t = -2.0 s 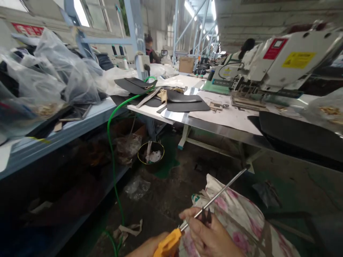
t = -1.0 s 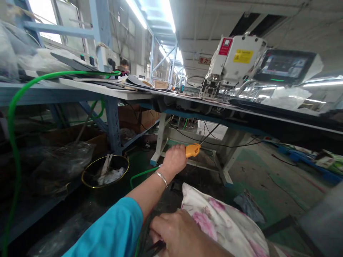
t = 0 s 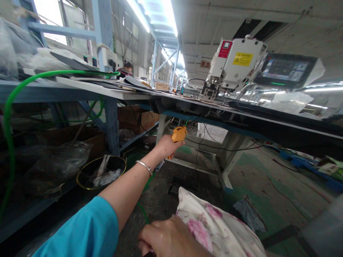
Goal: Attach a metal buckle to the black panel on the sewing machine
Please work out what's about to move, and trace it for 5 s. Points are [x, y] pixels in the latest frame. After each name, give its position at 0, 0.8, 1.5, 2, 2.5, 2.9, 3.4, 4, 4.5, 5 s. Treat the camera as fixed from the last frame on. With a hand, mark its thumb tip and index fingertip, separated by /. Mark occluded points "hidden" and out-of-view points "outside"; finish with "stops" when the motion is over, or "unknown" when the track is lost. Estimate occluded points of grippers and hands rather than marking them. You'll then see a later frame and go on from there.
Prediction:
orange air blow gun: [179, 135] [184, 134] [189, 140] [187, 141] [187, 142] [189, 143] [192, 151] [188, 147] stops
left hand: [185, 142]/[179, 148] [191, 142]/[183, 148] [195, 147]/[189, 153] [193, 149]/[187, 153] [191, 150]/[184, 152] [193, 150]/[186, 152] [186, 156]/[182, 151] [183, 150]/[178, 146] [181, 148]/[178, 145] [181, 147]/[178, 145]

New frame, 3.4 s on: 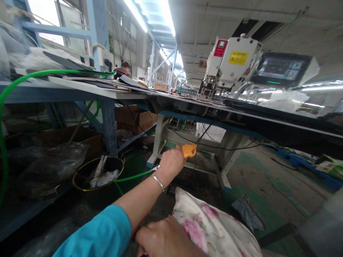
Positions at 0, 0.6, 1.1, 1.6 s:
orange air blow gun: [189, 151] [185, 146] stops
left hand: [183, 156]/[179, 151] [179, 149]/[175, 146] [178, 147]/[175, 145] [177, 147]/[175, 145]

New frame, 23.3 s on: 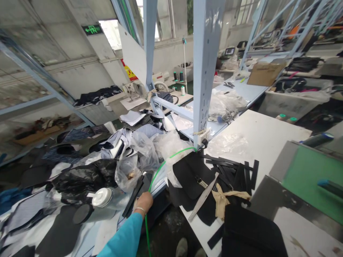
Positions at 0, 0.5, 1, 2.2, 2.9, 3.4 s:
green air hose: [153, 178] [161, 175] [170, 172] stops

